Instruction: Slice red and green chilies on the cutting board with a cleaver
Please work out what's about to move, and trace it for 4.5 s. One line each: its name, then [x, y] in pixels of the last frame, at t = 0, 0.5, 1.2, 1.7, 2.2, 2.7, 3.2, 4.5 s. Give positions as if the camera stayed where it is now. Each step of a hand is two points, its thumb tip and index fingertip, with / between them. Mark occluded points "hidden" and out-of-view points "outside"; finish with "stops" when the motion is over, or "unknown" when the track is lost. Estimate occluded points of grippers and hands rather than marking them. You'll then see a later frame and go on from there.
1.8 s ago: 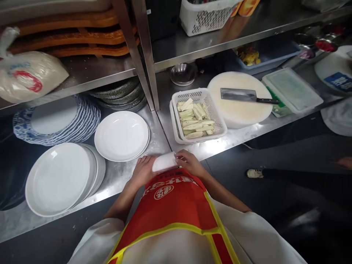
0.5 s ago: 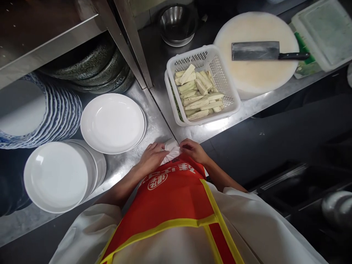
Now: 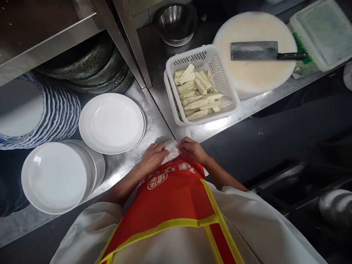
thick stack of white paper towels: [169, 150] [168, 150] [169, 150] [168, 150] [161, 153] [156, 156] stops
right hand: [180, 149]/[176, 150] [180, 148]/[174, 147] [180, 149]/[178, 150] [179, 150]/[179, 151] [179, 152]/[180, 152] [176, 151]/[180, 151] [174, 152]/[175, 150] [173, 156]/[181, 161]

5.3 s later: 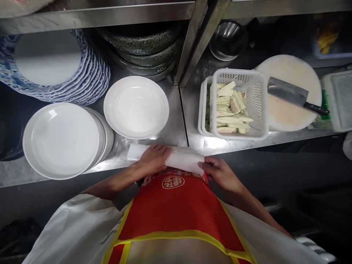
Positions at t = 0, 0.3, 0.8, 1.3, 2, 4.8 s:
thick stack of white paper towels: [154, 154] [150, 151] [145, 150] [157, 150] [166, 148] hidden
left hand: [165, 164]/[172, 152] [160, 158]/[166, 149] [158, 158]/[164, 149] [161, 160]/[166, 148] [161, 156]/[165, 142] unknown
right hand: [198, 163]/[204, 171] [191, 161]/[192, 146] [175, 159]/[174, 151] [184, 160]/[185, 159] [192, 155]/[191, 153] unknown

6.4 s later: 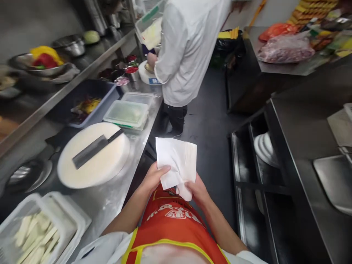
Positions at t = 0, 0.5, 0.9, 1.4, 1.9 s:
small bunch of folded white paper towels: [176, 164] [233, 112] [278, 87] [249, 58] [235, 42]
white paper towel sheet: hidden hidden [236, 68] [242, 56] hidden
left hand: [170, 168]/[171, 162] [230, 99]/[225, 104] [240, 70]/[236, 72] [245, 52]/[243, 59] [234, 37]/[232, 42]
right hand: [186, 182]/[183, 169] [239, 124]/[237, 128] [274, 87]/[272, 92] [247, 61]/[248, 64] [235, 44]/[234, 48]

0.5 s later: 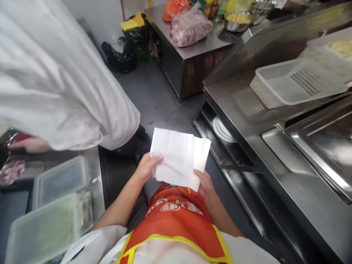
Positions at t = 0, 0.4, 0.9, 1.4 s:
small bunch of folded white paper towels: [179, 158] [204, 90] [163, 59] [140, 40]
white paper towel sheet: hidden [154, 86] [155, 60] hidden
left hand: [165, 157]/[165, 156] [160, 88]/[158, 89] [155, 55]/[158, 62] [136, 35]/[138, 41]
right hand: [193, 171]/[193, 166] [201, 94]/[202, 96] [163, 63]/[166, 64] [142, 42]/[145, 46]

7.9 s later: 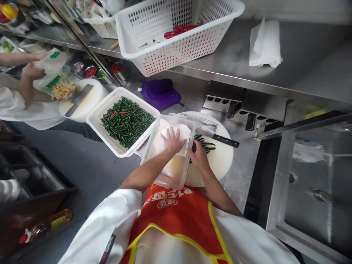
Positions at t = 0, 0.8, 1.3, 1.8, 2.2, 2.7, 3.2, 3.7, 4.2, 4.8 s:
small bunch of folded white paper towels: [265, 45] [265, 45] [265, 45] [265, 45] [265, 45] [262, 35] [239, 71] [168, 149] [167, 151] [153, 153]
white paper towel sheet: [172, 141] [169, 140] [172, 140] [172, 139] [172, 138] [173, 139] [174, 136] [181, 137] stops
clear plastic container: [168, 151] [167, 152] [167, 152] [165, 154] [177, 152] stops
left hand: [185, 141]/[179, 130] [185, 132]/[176, 128] [182, 135]/[169, 126] [180, 134]/[169, 125] [183, 137]/[172, 128] [181, 146]/[174, 136] [180, 137]/[179, 132] [169, 142]/[170, 136] [137, 154]/[144, 151] [149, 149]/[147, 139]
right hand: [187, 147]/[189, 141] [188, 149]/[190, 141] [187, 149]/[189, 141] [189, 143]/[192, 138] [255, 61]/[263, 54] [249, 56]/[257, 50] [245, 107]/[250, 92] [181, 159]/[177, 154] [195, 140]/[195, 136] [164, 150]/[162, 142]

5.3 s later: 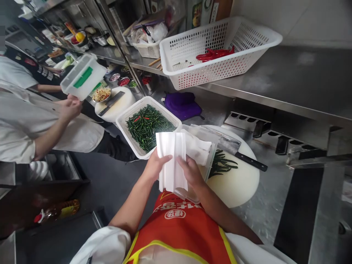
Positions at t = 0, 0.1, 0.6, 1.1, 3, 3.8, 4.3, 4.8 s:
small bunch of folded white paper towels: [172, 160] [172, 162] [169, 161] [149, 160] [149, 159] [155, 163] [154, 161] [161, 156]
white paper towel sheet: hidden hidden hidden [223, 120] hidden [186, 166] [182, 164] [182, 179]
left hand: [173, 156]/[170, 147] [171, 158]/[170, 148] [168, 158]/[168, 148] [149, 157]/[150, 151] [150, 157]/[152, 152] [155, 159]/[157, 156] [154, 157]/[157, 151] [153, 154]/[154, 146]
right hand: [178, 157]/[174, 153] [180, 155]/[175, 155] [178, 156]/[176, 156] [239, 120]/[234, 117] unknown

